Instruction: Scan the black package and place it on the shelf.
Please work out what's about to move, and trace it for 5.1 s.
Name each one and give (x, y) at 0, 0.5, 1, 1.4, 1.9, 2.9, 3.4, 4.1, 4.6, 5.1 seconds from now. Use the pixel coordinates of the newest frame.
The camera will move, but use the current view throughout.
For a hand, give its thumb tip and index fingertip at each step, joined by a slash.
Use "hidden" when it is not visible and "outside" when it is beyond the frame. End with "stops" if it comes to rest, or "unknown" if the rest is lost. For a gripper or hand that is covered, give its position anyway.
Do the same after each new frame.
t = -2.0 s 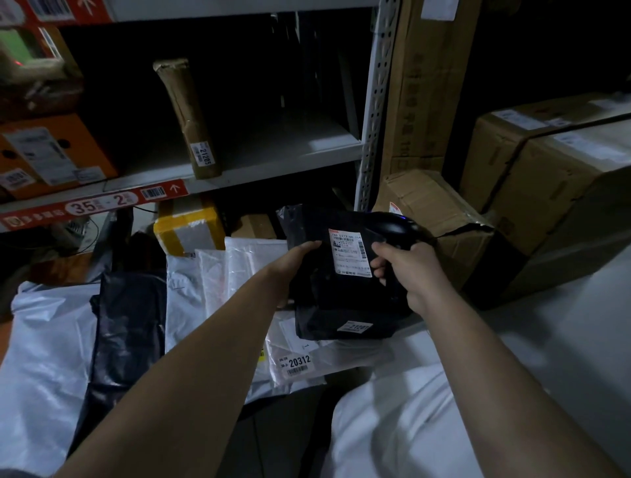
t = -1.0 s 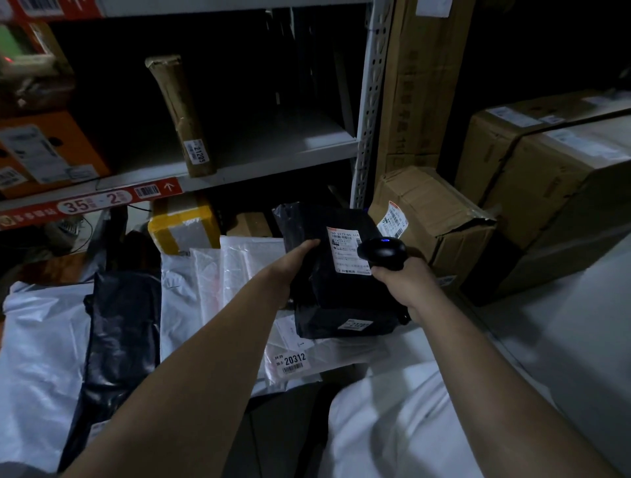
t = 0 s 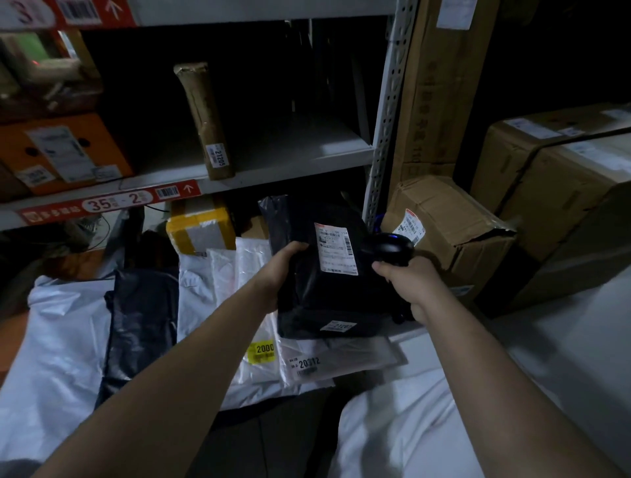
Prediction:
black plastic-wrapped package: (330, 266) (196, 255) (75, 270) (88, 280) (91, 278) (95, 261) (105, 207) (130, 177) (145, 161) (161, 157)
black handheld barcode scanner: (388, 248) (262, 250) (170, 267) (170, 280) (179, 278) (200, 247) (232, 206) (234, 188) (213, 175) (203, 185)
left hand: (309, 246)/(322, 261) (148, 243)/(166, 254) (14, 266)/(32, 278) (29, 277)/(45, 292) (33, 277)/(45, 293) (44, 257)/(51, 277) (64, 199)/(69, 217) (102, 139)/(96, 172) (139, 100)/(107, 129) (163, 99)/(151, 109)
right hand: (372, 263)/(381, 265) (256, 274)/(261, 276) (175, 294)/(176, 292) (174, 304)/(166, 295) (181, 304)/(182, 299) (203, 271)/(203, 269) (222, 225)/(232, 239) (225, 201)/(233, 224) (195, 187)/(200, 190) (185, 194)/(190, 202)

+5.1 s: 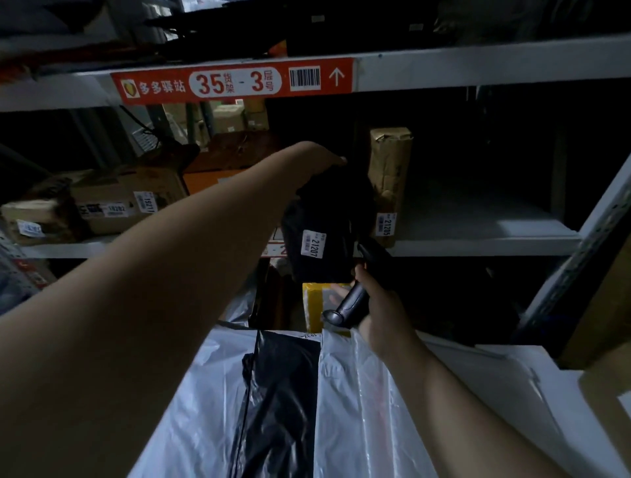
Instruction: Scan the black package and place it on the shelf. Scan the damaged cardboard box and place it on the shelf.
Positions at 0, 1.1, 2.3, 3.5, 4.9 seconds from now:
black plastic-wrapped package: (325, 219) (319, 200) (310, 195) stops
black handheld barcode scanner: (371, 261) (371, 253) (545, 288) outside outside
damaged cardboard box: (611, 394) (611, 394) (611, 394) (611, 394) (461, 322)
left hand: (350, 163)/(330, 170) (321, 191)/(298, 163) (379, 283)/(363, 262) outside (468, 320)/(467, 291)
right hand: (351, 270)/(348, 276) (349, 260)/(351, 256) (512, 302)/(504, 297) outside outside

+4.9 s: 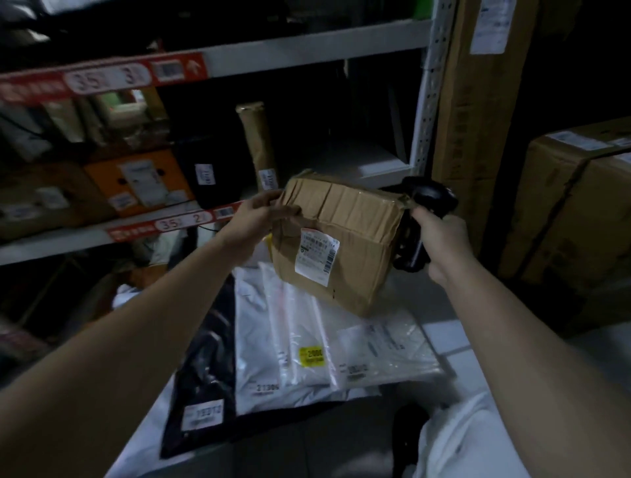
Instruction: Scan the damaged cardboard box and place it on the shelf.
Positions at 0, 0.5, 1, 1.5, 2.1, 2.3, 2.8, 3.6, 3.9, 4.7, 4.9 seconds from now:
black handheld barcode scanner: (428, 197) (319, 202) (336, 204) (294, 241) (287, 279) (288, 279) (284, 275) (292, 276) (290, 280) (320, 221) (332, 216)
damaged cardboard box: (335, 239) (252, 270) (258, 269) (252, 267) (254, 261) (254, 261) (255, 260) (256, 260) (256, 260) (258, 264) (259, 267)
left hand: (294, 212)/(296, 198) (182, 271)/(177, 250) (185, 262)/(172, 223) (186, 248)/(178, 217) (188, 240)/(179, 214) (189, 238)/(180, 213) (189, 238)/(182, 213) (191, 237)/(184, 212) (191, 238)/(182, 212) (196, 244)/(178, 216) (205, 256)/(179, 228)
right hand: (409, 206)/(412, 211) (302, 210)/(311, 219) (317, 213)/(325, 216) (286, 268)/(291, 261) (292, 302)/(292, 289) (294, 303)/(291, 289) (293, 297)/(291, 289) (308, 295)/(300, 283) (306, 299)/(299, 286) (308, 242)/(312, 233) (314, 224)/(323, 225)

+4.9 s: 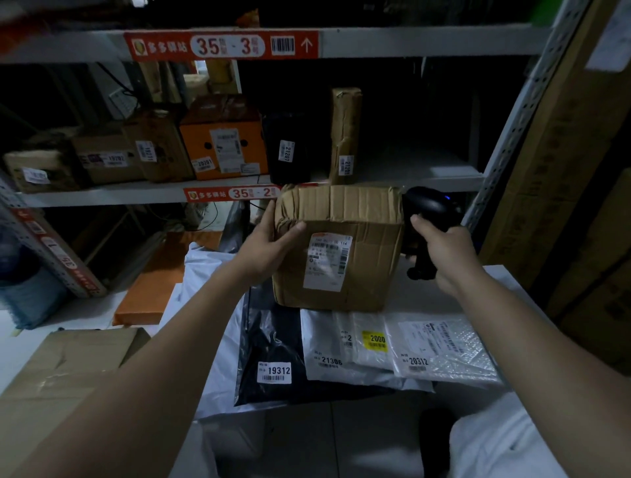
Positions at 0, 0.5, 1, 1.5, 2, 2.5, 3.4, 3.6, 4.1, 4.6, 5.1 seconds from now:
black handheld barcode scanner: (431, 209) (415, 219) (404, 220) (397, 217) (411, 214) (472, 188) (453, 145) (439, 145) (421, 150) (421, 159) (439, 185)
damaged cardboard box: (338, 247) (337, 247) (315, 244) (312, 242) (328, 230) (393, 185) (402, 142) (397, 140) (383, 136) stops
left hand: (304, 226)/(276, 197) (292, 253)/(286, 224) (267, 229)/(267, 229) (266, 214)/(261, 246) (300, 210)/(270, 227) (376, 174)/(363, 179) (395, 158)/(374, 157) (377, 172)/(375, 176) (370, 176)/(371, 171) (362, 186)/(363, 178) (338, 223)/(346, 225)
right hand: (412, 214)/(416, 217) (403, 218)/(405, 227) (391, 223)/(384, 225) (377, 231)/(372, 226) (392, 229)/(386, 225) (438, 200)/(441, 194) (426, 151)/(431, 149) (413, 152)/(418, 148) (397, 156)/(397, 159) (400, 169)/(403, 168) (417, 198)/(416, 200)

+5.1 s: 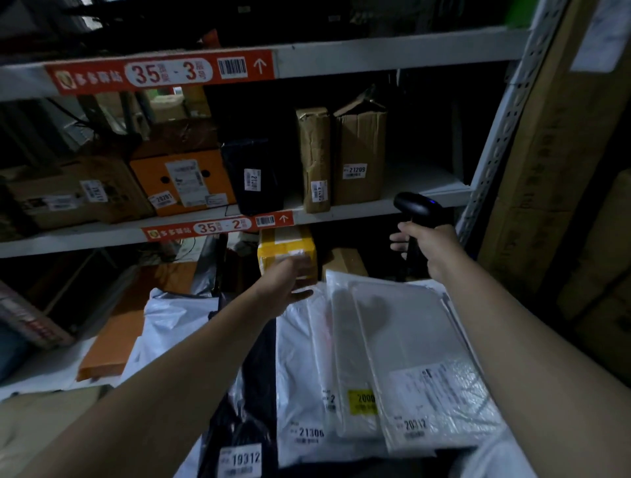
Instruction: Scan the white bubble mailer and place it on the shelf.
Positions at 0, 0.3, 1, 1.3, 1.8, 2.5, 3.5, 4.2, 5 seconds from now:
black handheld barcode scanner: (421, 210) (445, 234) (490, 307) (491, 333) (490, 345) (534, 406) (531, 407) (527, 409) (516, 415)
white bubble mailer: (419, 363) (419, 363) (419, 363) (419, 363) (419, 363) (411, 348) (410, 347) stops
left hand: (311, 262)/(320, 263) (314, 304)/(320, 303) (358, 358)/(360, 359) (347, 360)/(349, 358) (364, 354)/(363, 355) (364, 357)/(364, 362) (363, 356)/(364, 359) (363, 355)/(365, 360) (369, 357)/(367, 362)
right hand: (399, 225)/(398, 227) (425, 255)/(425, 263) (474, 336)/(477, 339) (479, 365)/(483, 367) (487, 380)/(489, 378) (548, 443)/(546, 426) (560, 425)/(537, 405) (555, 438)/(533, 410) (544, 444)/(521, 418)

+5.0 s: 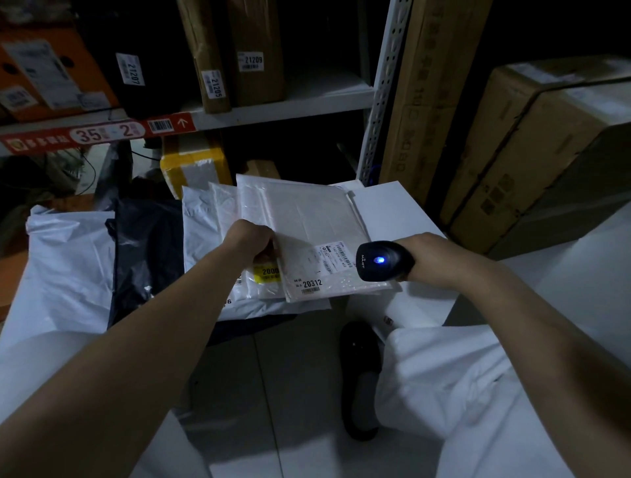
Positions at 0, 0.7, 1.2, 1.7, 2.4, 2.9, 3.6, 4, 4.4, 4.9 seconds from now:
black handheld barcode scanner: (384, 261) (373, 232) (305, 180) (198, 163) (43, 80) outside outside outside outside outside
white bubble mailer: (317, 243) (320, 235) (231, 220) (71, 186) outside outside outside outside outside outside
left hand: (272, 241)/(270, 245) (289, 231)/(286, 235) (187, 219)/(192, 214) outside/(19, 195) outside outside outside outside outside outside
right hand: (400, 275)/(387, 263) (386, 255)/(382, 241) (304, 205)/(309, 199) (184, 189)/(187, 177) (18, 124)/(23, 115) outside outside outside outside outside

